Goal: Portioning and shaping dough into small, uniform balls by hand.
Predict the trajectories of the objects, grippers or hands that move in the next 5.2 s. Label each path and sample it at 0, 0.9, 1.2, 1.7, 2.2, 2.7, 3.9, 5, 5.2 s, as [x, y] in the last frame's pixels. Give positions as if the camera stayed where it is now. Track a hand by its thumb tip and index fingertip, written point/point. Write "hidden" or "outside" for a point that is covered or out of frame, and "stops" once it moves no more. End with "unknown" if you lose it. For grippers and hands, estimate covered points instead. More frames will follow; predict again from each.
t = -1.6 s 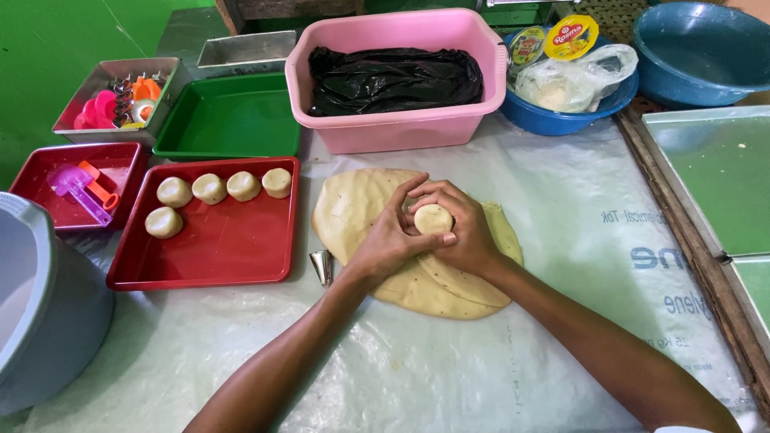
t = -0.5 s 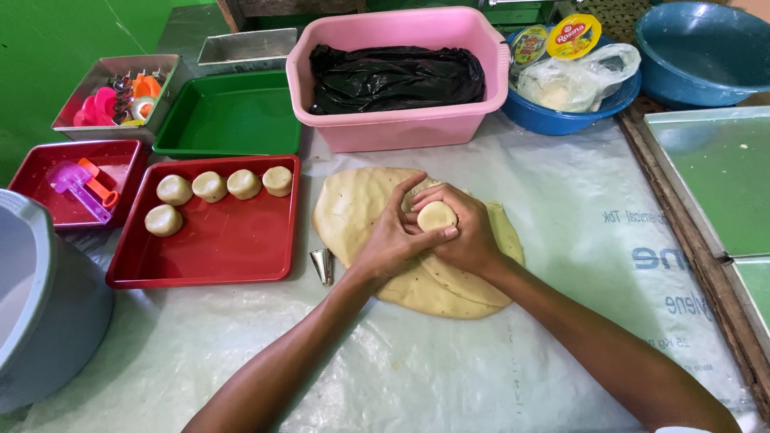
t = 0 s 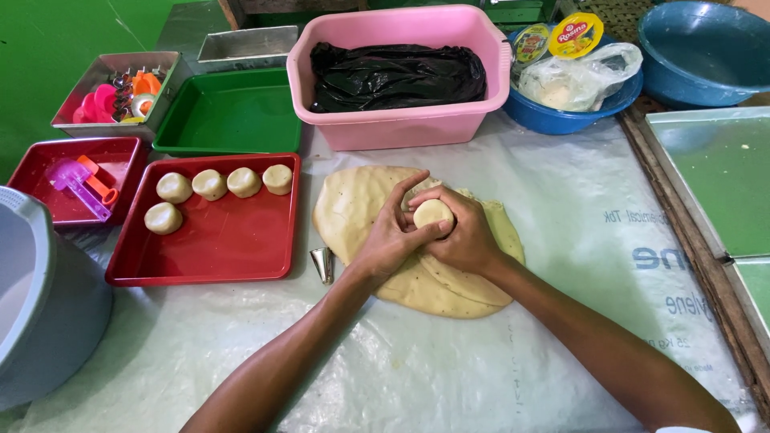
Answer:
smooth round dough ball: [433, 218] [431, 221] [428, 223] [426, 206] [511, 161] [353, 148] [196, 211] stops
left hand: [446, 225]/[424, 172] [432, 215]/[418, 175] [426, 207]/[411, 175] [405, 181]/[399, 161] [511, 174]/[523, 174] [594, 214]/[580, 185] [447, 172]/[482, 194] [405, 185]/[429, 227] [407, 184]/[431, 225]
right hand: [420, 224]/[413, 207] [411, 229]/[411, 207] [407, 233]/[407, 209] [426, 219]/[422, 186] [569, 155]/[537, 117] [354, 168]/[358, 138] [467, 144]/[460, 128] [413, 189]/[430, 181] [413, 187]/[429, 179]

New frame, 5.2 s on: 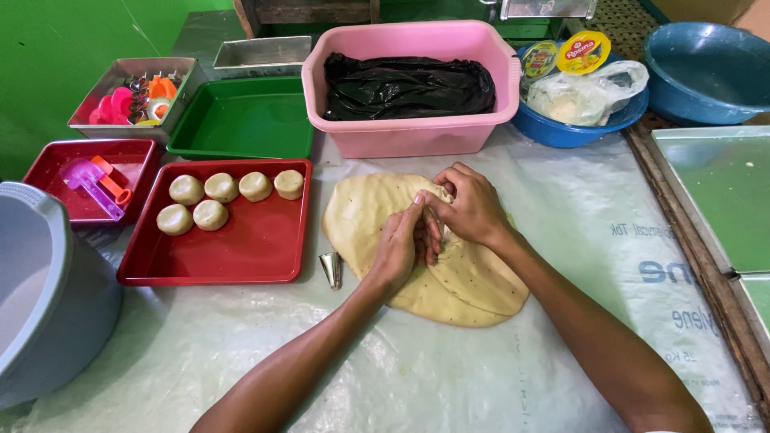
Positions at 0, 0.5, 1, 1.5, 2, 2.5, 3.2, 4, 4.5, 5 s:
small lump of dough: hidden hidden hidden hidden hidden [460, 182] [477, 180] [460, 191] [403, 210] [409, 222]
left hand: [417, 194]/[439, 235] [419, 196]/[441, 234] [424, 198]/[441, 235] [425, 200]/[442, 235] [428, 201]/[442, 237] [429, 200]/[442, 235] [430, 201]/[443, 237] [423, 192]/[449, 216] [382, 170]/[430, 177] [424, 198]/[424, 174]
right hand: [422, 197]/[437, 189] [431, 190]/[433, 190] [425, 184]/[444, 197] [421, 174]/[446, 200] [436, 162]/[452, 196] [462, 151]/[465, 193] [476, 145]/[478, 181] [474, 142]/[461, 168] [416, 215]/[397, 207] [424, 203]/[417, 164]

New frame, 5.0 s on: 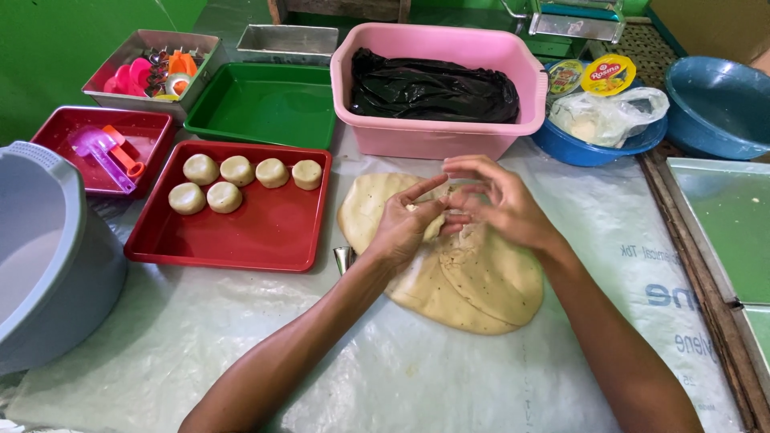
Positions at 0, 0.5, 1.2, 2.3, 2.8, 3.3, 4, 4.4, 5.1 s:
small lump of dough: [426, 221] [426, 226] [419, 224] [494, 210] [437, 206] [425, 222] [433, 236] stops
left hand: [444, 199]/[444, 175] [444, 191]/[457, 189] [420, 181]/[442, 180] [407, 175]/[440, 185] [405, 176]/[444, 188] [449, 202]/[451, 181] [457, 225]/[458, 235] [456, 222]/[459, 234] [457, 218]/[461, 232]
right hand: [446, 203]/[441, 164] [481, 165]/[459, 178] [455, 185]/[450, 175] [471, 179]/[475, 224] [439, 212]/[427, 187] [445, 207]/[442, 164] [446, 200]/[454, 183] [447, 200]/[448, 192] [463, 186]/[458, 179]

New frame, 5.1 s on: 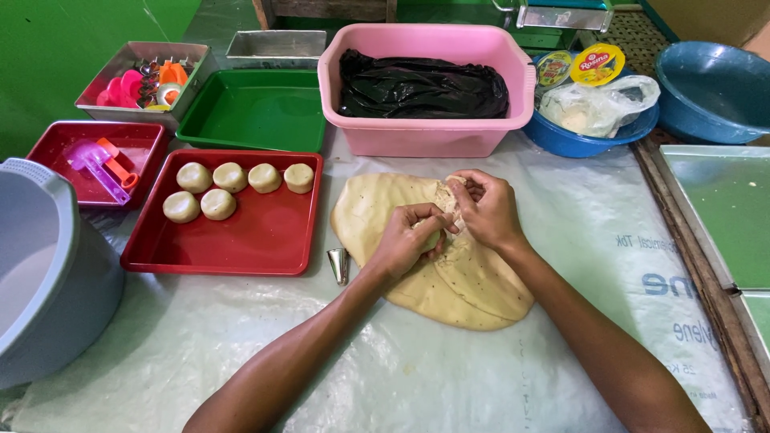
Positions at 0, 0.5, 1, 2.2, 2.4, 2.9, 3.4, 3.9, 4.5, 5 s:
small lump of dough: [427, 235] [424, 224] [427, 230] [418, 214] [417, 226] [431, 217] [487, 214] [419, 222] [424, 220] [430, 211]
left hand: [449, 217]/[453, 231] [420, 185]/[437, 192] [448, 196]/[444, 194] [445, 207]/[428, 202] [434, 196]/[430, 199] [387, 178]/[429, 179] [390, 174]/[423, 174] [407, 179]/[431, 172] [430, 170]/[444, 224] [426, 178]/[440, 228]
right hand: [455, 185]/[449, 178] [448, 185]/[440, 172] [428, 222]/[417, 217] [468, 182]/[449, 191] [457, 192]/[445, 189] [422, 214]/[418, 202] [456, 183]/[462, 227] [426, 226]/[407, 199] [420, 214]/[409, 199] [431, 199]/[419, 184]

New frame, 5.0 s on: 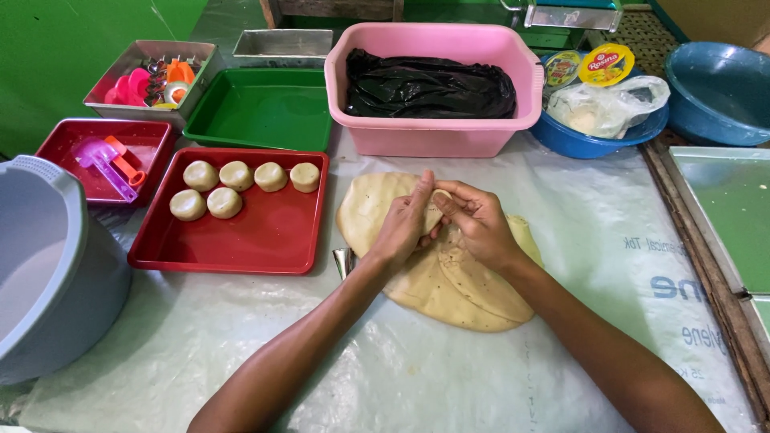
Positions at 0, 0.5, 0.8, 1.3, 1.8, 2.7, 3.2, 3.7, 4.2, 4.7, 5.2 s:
small lump of dough: [433, 210] [434, 209] [435, 210] [429, 222] [427, 224] [424, 232] stops
left hand: [429, 177]/[443, 228] [441, 185]/[446, 219] [441, 188]/[447, 217] [436, 200]/[443, 215] [439, 202]/[449, 217] [435, 190]/[439, 242] stops
right hand: [434, 198]/[422, 183] [443, 186]/[427, 176] [448, 183]/[433, 173] [467, 173]/[458, 156] [461, 206]/[460, 192] [457, 224]/[454, 204] [442, 162]/[439, 188] [453, 179]/[442, 164] [466, 184]/[455, 168] [483, 172]/[485, 162] [477, 183]/[476, 182]

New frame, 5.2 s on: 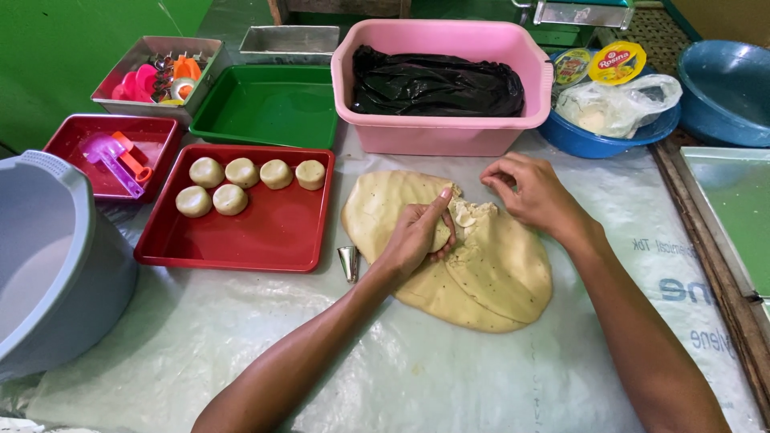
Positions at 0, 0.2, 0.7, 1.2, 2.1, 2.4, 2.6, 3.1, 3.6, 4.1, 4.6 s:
small lump of dough: [437, 235] [437, 234] [437, 235] [437, 234] [438, 234] [437, 234] [435, 231] [440, 223] [490, 220] [473, 222] [427, 211]
left hand: [448, 189]/[455, 239] [450, 191]/[456, 238] [451, 190]/[455, 238] [451, 191]/[455, 239] [455, 193]/[458, 239] [453, 193]/[456, 239] [457, 199]/[458, 230] [444, 181]/[461, 193] [420, 175]/[455, 182] [412, 174]/[453, 182] [453, 206]/[453, 198]
right hand: [488, 182]/[487, 181] [489, 191]/[483, 184] [492, 201]/[481, 176] [520, 169]/[503, 161] [447, 197]/[453, 182] [447, 199]/[449, 205] [453, 202]/[449, 199] [475, 193]/[461, 170] [458, 192]/[451, 204] [464, 186]/[453, 226] [429, 226]/[422, 180]

